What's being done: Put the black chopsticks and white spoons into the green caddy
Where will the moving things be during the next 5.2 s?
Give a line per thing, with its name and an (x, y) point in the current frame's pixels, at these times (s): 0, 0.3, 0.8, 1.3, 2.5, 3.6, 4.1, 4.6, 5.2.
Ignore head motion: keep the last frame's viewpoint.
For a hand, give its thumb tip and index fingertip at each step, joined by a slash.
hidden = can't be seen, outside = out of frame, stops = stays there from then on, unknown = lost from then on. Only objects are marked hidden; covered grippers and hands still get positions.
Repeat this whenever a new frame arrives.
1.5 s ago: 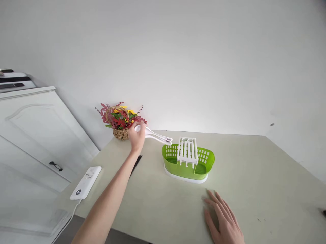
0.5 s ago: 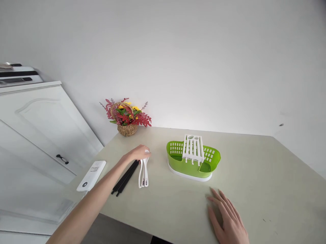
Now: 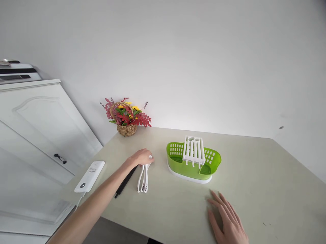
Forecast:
green utensil caddy: (193, 161) (193, 161) (193, 161) (193, 161) (182, 147) (156, 139) stops
left hand: (152, 160)/(147, 164) (154, 159)/(149, 163) (156, 156)/(152, 158) (150, 142)/(147, 147) (186, 143)/(188, 131) (176, 176)/(179, 162) (184, 220)/(188, 199) (184, 222)/(187, 201) (183, 220)/(187, 203)

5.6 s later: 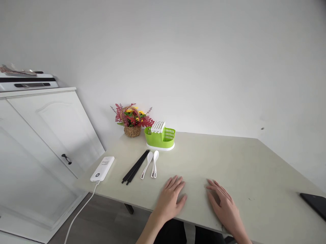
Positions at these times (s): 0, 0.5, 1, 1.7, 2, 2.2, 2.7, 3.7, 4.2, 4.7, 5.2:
bunch of black chopsticks: (136, 167) (136, 167) (136, 167) (136, 167) (136, 167) (136, 167) (136, 167) (137, 166) (136, 163) (133, 156) (156, 159)
left hand: (185, 196)/(188, 183) (185, 196)/(188, 183) (185, 196)/(188, 183) (185, 196)/(188, 183) (185, 196)/(188, 183) (185, 196)/(188, 183) (185, 196)/(188, 183) (135, 173)/(132, 166) (130, 172)/(132, 169) (128, 168)/(128, 164) (159, 170)/(158, 178)

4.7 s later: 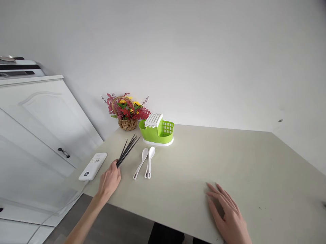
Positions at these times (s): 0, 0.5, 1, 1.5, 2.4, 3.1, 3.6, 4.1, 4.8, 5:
bunch of white spoons: (146, 162) (146, 162) (146, 162) (146, 162) (146, 162) (146, 162) (147, 158) (146, 160) (165, 164) (188, 172)
bunch of black chopsticks: (125, 153) (148, 158) (174, 169) (179, 171) (178, 171) (182, 179) stops
left hand: (118, 168)/(119, 162) (150, 173)/(149, 181) (175, 179)/(174, 188) (178, 180)/(173, 188) (167, 191)/(174, 176) (177, 180)/(170, 171) (151, 165)/(143, 162) (145, 164)/(143, 165) (163, 170)/(165, 166) (185, 178)/(188, 175)

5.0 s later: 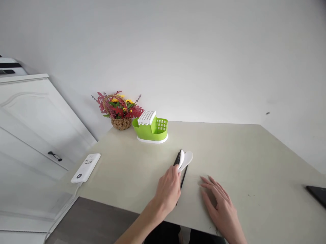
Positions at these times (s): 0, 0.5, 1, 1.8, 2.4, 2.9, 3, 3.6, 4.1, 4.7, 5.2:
bunch of white spoons: (181, 168) (199, 174) (202, 173) (207, 174) (206, 179) stops
green utensil caddy: (150, 129) (150, 129) (150, 129) (150, 129) (150, 129) (152, 128) (154, 128) (189, 129) (197, 132) (200, 136) (199, 136)
left hand: (178, 174)/(181, 171) (194, 184)/(200, 175) (194, 188)/(203, 171) (203, 190)/(211, 173) (165, 141)/(159, 130) (147, 126)/(144, 119) (150, 126)/(147, 119) (189, 129)/(187, 118) (195, 137)/(197, 122) (193, 137)/(198, 124) (169, 167)/(166, 170)
right hand: (204, 193)/(200, 187) (208, 189)/(208, 177) (210, 188)/(211, 176) (218, 189)/(218, 179) (219, 191)/(220, 181) stops

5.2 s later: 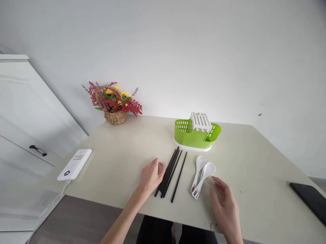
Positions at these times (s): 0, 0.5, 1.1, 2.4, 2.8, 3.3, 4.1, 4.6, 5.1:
pair of black chopsticks: hidden (167, 169) (149, 160) (139, 160) (146, 155) (152, 142) (158, 155) (153, 156) (157, 158)
left hand: (166, 165)/(162, 168) (164, 173)/(160, 174) (140, 166)/(140, 168) (129, 168)/(131, 169) (136, 163)/(140, 165) (147, 155)/(149, 156) (150, 165)/(154, 165) (150, 166)/(153, 167) (153, 169)/(156, 169)
right hand: (212, 189)/(214, 180) (212, 189)/(214, 180) (210, 188)/(212, 181) (211, 190)/(212, 182) (211, 190)/(211, 182) (212, 191)/(214, 184) (148, 147)/(147, 132) (144, 143)/(140, 152) (153, 147)/(152, 150)

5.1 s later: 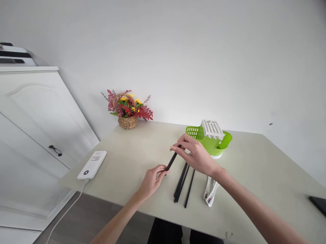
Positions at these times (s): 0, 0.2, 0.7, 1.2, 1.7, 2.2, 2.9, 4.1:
pair of black chopsticks: (172, 160) (180, 160) (215, 110) (198, 125) (198, 126) (200, 124) stops
pair of black chopsticks: hidden hidden hidden hidden hidden hidden (182, 176) (158, 164)
left hand: (168, 171)/(170, 172) (174, 171)/(176, 170) (172, 159)/(173, 161) (172, 159)/(172, 165) (172, 160)/(172, 167) (179, 169)/(176, 173) (184, 176)/(177, 176) (151, 171)/(149, 174)
right hand: (174, 148)/(171, 152) (187, 148)/(184, 156) (232, 91)/(222, 105) (199, 107)/(199, 117) (199, 109)/(202, 110) (212, 125)/(208, 122) (213, 158)/(204, 157) (214, 162)/(204, 160)

